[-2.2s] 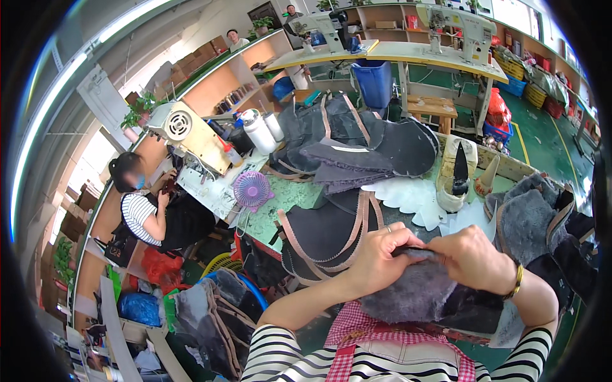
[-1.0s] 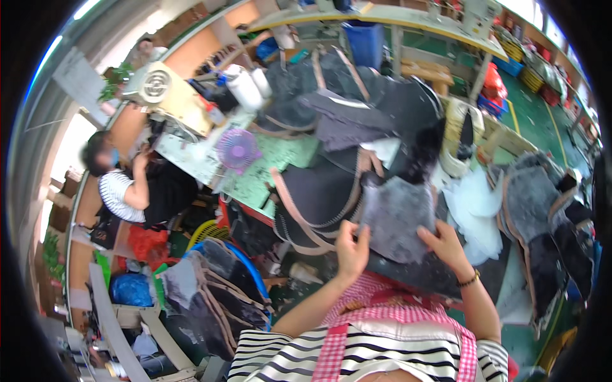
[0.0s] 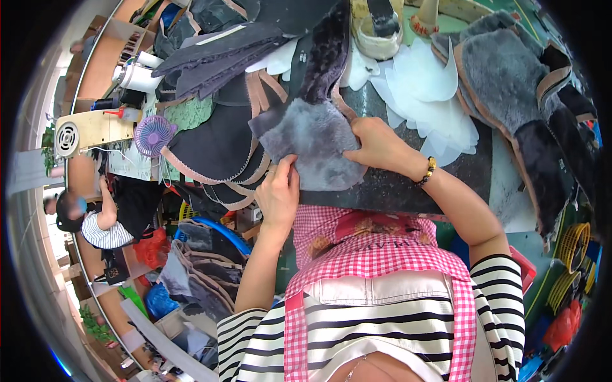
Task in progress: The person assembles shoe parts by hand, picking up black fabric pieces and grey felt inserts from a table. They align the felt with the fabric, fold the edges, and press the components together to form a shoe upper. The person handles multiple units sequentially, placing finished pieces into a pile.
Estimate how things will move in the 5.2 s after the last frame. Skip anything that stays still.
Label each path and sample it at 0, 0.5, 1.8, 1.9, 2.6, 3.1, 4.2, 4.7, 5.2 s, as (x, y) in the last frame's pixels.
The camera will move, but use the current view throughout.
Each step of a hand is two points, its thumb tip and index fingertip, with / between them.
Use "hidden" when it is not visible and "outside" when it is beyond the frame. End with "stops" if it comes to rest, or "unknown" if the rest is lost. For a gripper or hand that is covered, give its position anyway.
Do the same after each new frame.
black shoe upper with grey fur lining: (316, 119) (319, 117) (273, 200) (274, 207) (336, 186) (353, 121) (371, 152) (349, 188) (329, 227)
left hand: (292, 168)/(291, 157) (332, 182)/(335, 158) (228, 175)/(224, 157) (219, 167)/(222, 158) (243, 98)/(243, 83) (324, 137)/(261, 133) (325, 145)/(303, 108) (308, 179)/(302, 159) (300, 203)/(295, 181)
right hand: (345, 153)/(360, 144) (369, 88)/(349, 57) (269, 183)/(274, 154) (263, 181)/(264, 150) (289, 166)/(336, 148) (391, 146)/(418, 126) (386, 132)/(377, 113) (405, 171)/(384, 143) (382, 190)/(320, 173)

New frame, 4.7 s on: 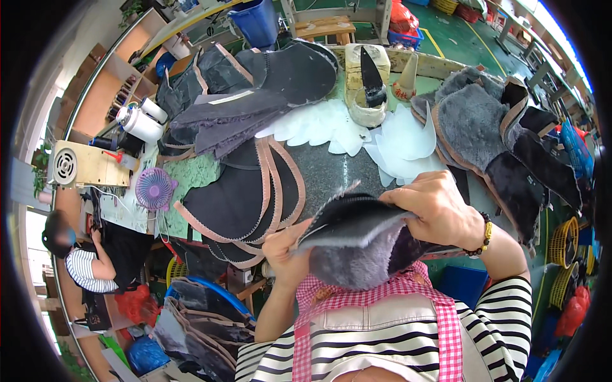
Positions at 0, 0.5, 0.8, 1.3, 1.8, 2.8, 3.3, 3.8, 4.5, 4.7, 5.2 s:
black shoe upper with grey fur lining: (359, 239) (352, 268) (346, 230) (345, 220) (348, 221) (352, 235) (340, 218) (331, 213) (348, 187) stops
black glue brush: (372, 78) (372, 78) (372, 78) (372, 78) (376, 78) (323, 208) (309, 118) (255, 158) (399, 66) (392, 82) (376, 88)
left hand: (321, 235)/(316, 218) (320, 254)/(318, 236) (302, 221)/(274, 192) (284, 238)/(295, 219) (287, 245)/(292, 232) (290, 239)/(291, 231) (285, 237)/(286, 231) (305, 240)/(296, 223) (410, 181)/(398, 160) (408, 198)/(404, 178) (388, 224)/(384, 203)
right hand: (402, 218)/(385, 198) (390, 234)/(347, 225) (354, 203)/(328, 179) (364, 103)/(357, 80) (371, 70)/(381, 65) (325, 210)/(324, 191) (305, 105)/(310, 96) (252, 155)/(255, 147) (406, 55)/(404, 53) (388, 74)/(392, 74) (367, 80)/(379, 86)

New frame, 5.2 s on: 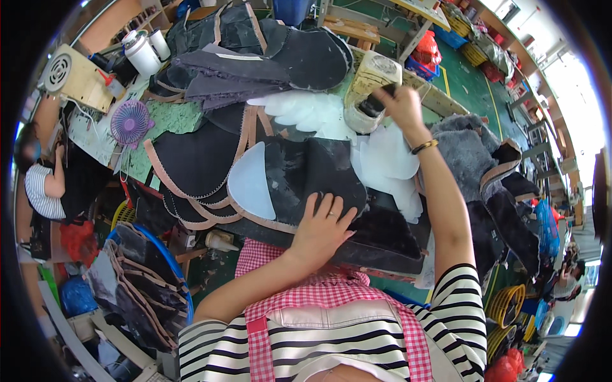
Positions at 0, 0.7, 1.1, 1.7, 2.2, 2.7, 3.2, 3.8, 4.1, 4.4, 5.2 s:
black glue brush: (379, 99) (377, 186) (400, 138) (374, 98) (377, 187) (463, 166) (462, 208) (458, 198) (435, 134) (415, 118) (431, 125)
yellowish plastic glue container: (371, 90) (371, 90) (371, 90) (371, 90) (371, 90) (371, 90) (380, 80) (373, 76) (372, 72) (362, 97) (363, 88)
left hand: (347, 230)/(349, 208) (328, 223)/(337, 210) (328, 225)/(335, 211) (321, 229)/(327, 213) (320, 227)/(321, 216) (353, 81)/(371, 46) (373, 79)/(411, 46) (372, 83)/(397, 42) (369, 71)/(383, 28) (369, 92)/(376, 57) (319, 253)/(324, 240)
right hand: (374, 89)/(382, 98) (373, 191)/(373, 186) (402, 135)/(401, 131) (373, 92)/(378, 90) (383, 179)/(385, 172) (481, 166)/(473, 157) (478, 210)/(470, 204) (468, 196)/(461, 189) (438, 136)/(433, 126) (417, 115)/(413, 110) (447, 109)/(434, 113)

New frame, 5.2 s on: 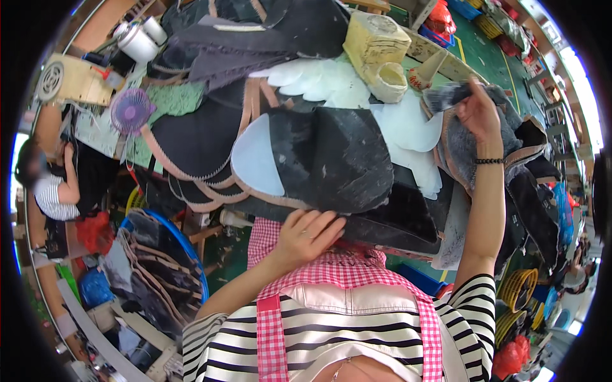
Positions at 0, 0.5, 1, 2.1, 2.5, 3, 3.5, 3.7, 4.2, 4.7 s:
black shoe upper with grey fur lining: (330, 164) (309, 163) (331, 162) (329, 159) (334, 160) (331, 168) (306, 156) (306, 158) (303, 158) (310, 178)
black glue brush: (451, 95) (323, 158) (399, 176) (367, 147) (420, 53) (403, 51) stops
left hand: (332, 231)/(336, 217) (333, 228)/(338, 208) (330, 225)/(334, 206) (333, 227)/(340, 204) (341, 222)/(333, 203) (308, 194)/(289, 178) (256, 158)/(250, 164) (257, 159)/(246, 166) (256, 156)/(237, 141) (257, 166)/(260, 126)
right hand: (468, 78)/(454, 83) (309, 167)/(322, 150) (396, 174)/(399, 169) (376, 150)/(376, 142) (415, 48)/(426, 51) (404, 186)/(404, 175) (334, 195)/(321, 171) (331, 206)/(314, 184) (323, 169)/(320, 131) (321, 172)/(326, 154)

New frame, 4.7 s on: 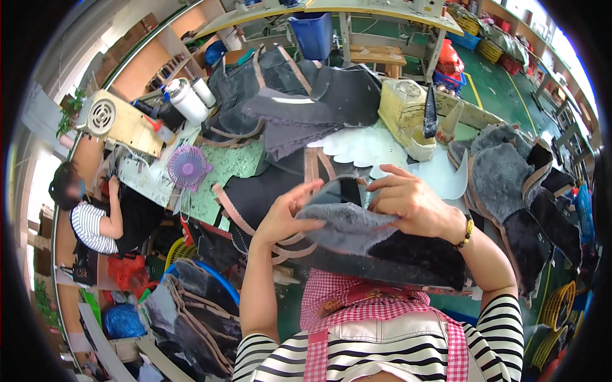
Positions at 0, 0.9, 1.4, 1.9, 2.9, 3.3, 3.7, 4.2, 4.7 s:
black shoe upper with grey fur lining: (368, 232) (381, 252) (379, 244) (398, 256) (381, 259) (345, 185) (394, 229) (411, 252) (409, 268)
left hand: (323, 224)/(323, 190) (337, 265)/(346, 229) (340, 252)/(345, 244) (352, 272)/(358, 274) (347, 278)/(351, 265) (387, 265)/(382, 235) (366, 233)/(364, 199) (385, 251)/(380, 231) (396, 240)/(392, 235)
right hand: (379, 226)/(383, 211) (410, 248)/(390, 226) (397, 224)/(378, 207) (407, 232)/(373, 220) (401, 230)/(368, 211) (379, 226)/(368, 203) (406, 240)/(400, 202) (418, 231)/(412, 190) (427, 260)/(419, 231)

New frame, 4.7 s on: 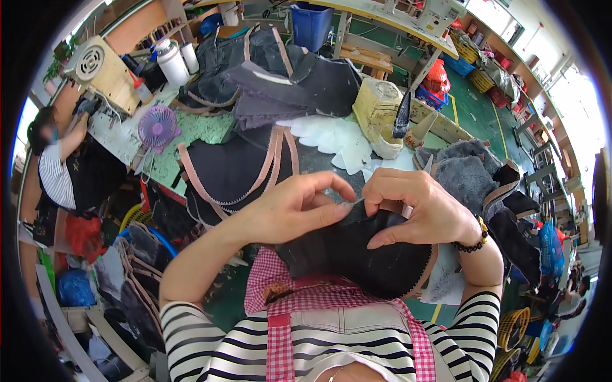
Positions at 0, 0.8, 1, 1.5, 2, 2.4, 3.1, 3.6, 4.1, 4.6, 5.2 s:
black shoe upper with grey fur lining: (359, 248) (363, 253) (364, 246) (376, 242) (383, 211) (369, 182) (342, 201) (332, 226) (308, 189) (278, 201) (285, 200)
left hand: (348, 217)/(345, 214) (337, 255)/(337, 239) (335, 250)/(337, 232) (331, 235)/(330, 216) (353, 142)/(355, 128) (333, 93)/(339, 96) (212, 161)/(210, 131) (295, 257)/(316, 240) (263, 238)/(273, 225) (320, 220)/(317, 188) (296, 178)/(301, 149)
right hand: (378, 243)/(373, 212) (370, 232)/(376, 199) (375, 212)/(362, 171) (385, 166)/(365, 145) (445, 176)/(382, 150) (413, 217)/(387, 141) (370, 224)/(367, 201) (342, 249)/(329, 235) (374, 213)/(361, 194) (360, 211)/(360, 195) (394, 120)/(410, 106)

